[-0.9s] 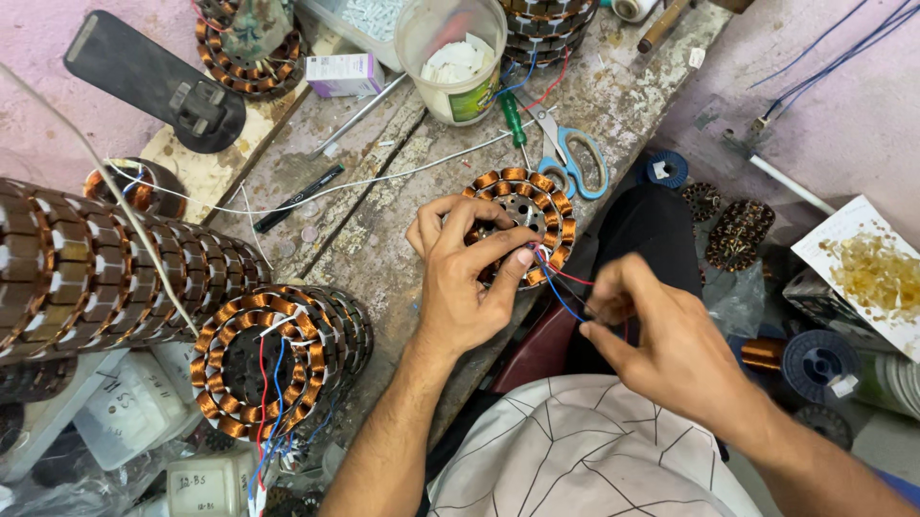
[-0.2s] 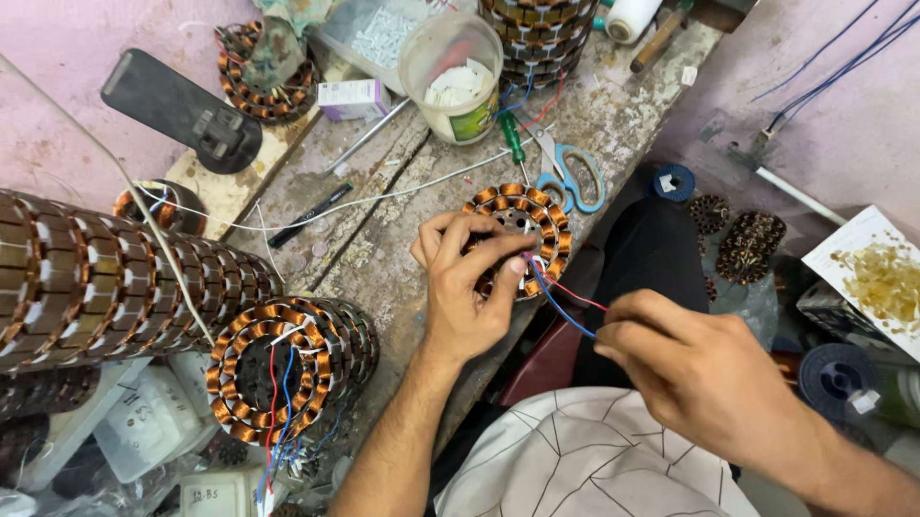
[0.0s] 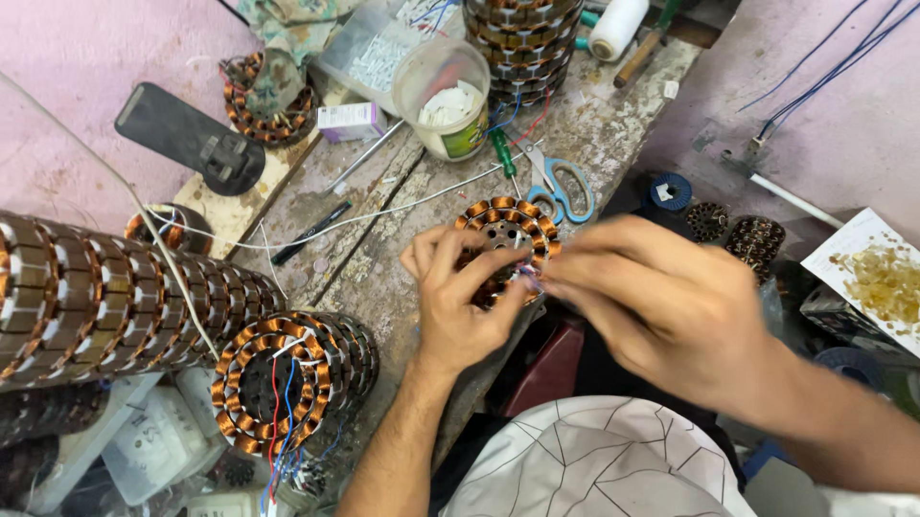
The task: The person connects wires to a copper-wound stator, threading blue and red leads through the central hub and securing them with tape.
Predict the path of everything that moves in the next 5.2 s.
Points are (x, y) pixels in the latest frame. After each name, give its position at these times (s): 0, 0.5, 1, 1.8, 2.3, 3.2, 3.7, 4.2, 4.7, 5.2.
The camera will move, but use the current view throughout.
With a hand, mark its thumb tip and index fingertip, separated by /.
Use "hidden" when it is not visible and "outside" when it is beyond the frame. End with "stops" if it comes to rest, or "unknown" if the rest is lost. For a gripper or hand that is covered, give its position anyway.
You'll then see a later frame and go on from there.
copper-wound stator with red and blue leads: (506, 250) (495, 252) (492, 250) (493, 248) (489, 248) (495, 247) (490, 248) (492, 246) (490, 249) (482, 254)
left hand: (525, 281)/(517, 249) (500, 268)/(494, 253) (492, 273)/(498, 251) (495, 270)/(504, 253) (491, 264)/(492, 247) (491, 265)/(485, 254) (490, 267)/(488, 253) (491, 270)/(495, 242) (492, 267)/(487, 243) (488, 269)/(474, 231)
right hand: (559, 297)/(554, 271) (510, 303)/(505, 271) (517, 299)/(508, 260) (516, 277)/(503, 259) (510, 266)/(504, 249) (516, 262)/(522, 252) (511, 293)/(515, 281) (506, 283)/(517, 274) (506, 323)/(505, 267) (517, 277)/(509, 228)

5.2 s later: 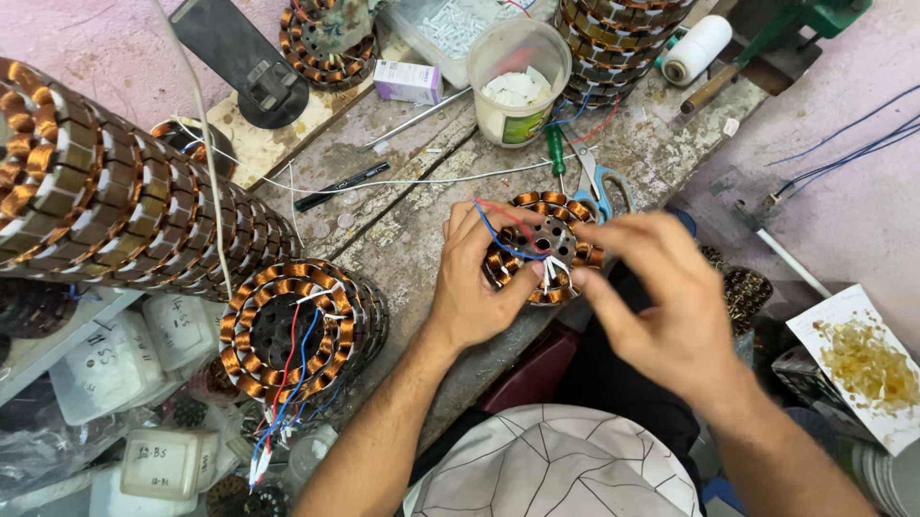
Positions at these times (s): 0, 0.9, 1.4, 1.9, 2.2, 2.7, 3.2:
left hand: (539, 265)/(535, 225) (600, 299)/(590, 270) (586, 312)/(588, 307) (571, 302)/(571, 281) (550, 291)/(556, 269) (540, 277)/(511, 231) (425, 243)/(461, 206)
right hand: (575, 277)/(581, 227) (611, 293)/(608, 271) (647, 307)/(659, 294) (619, 290)/(626, 276) (616, 297)/(627, 255) (551, 333)/(601, 197) (529, 305)/(579, 188)

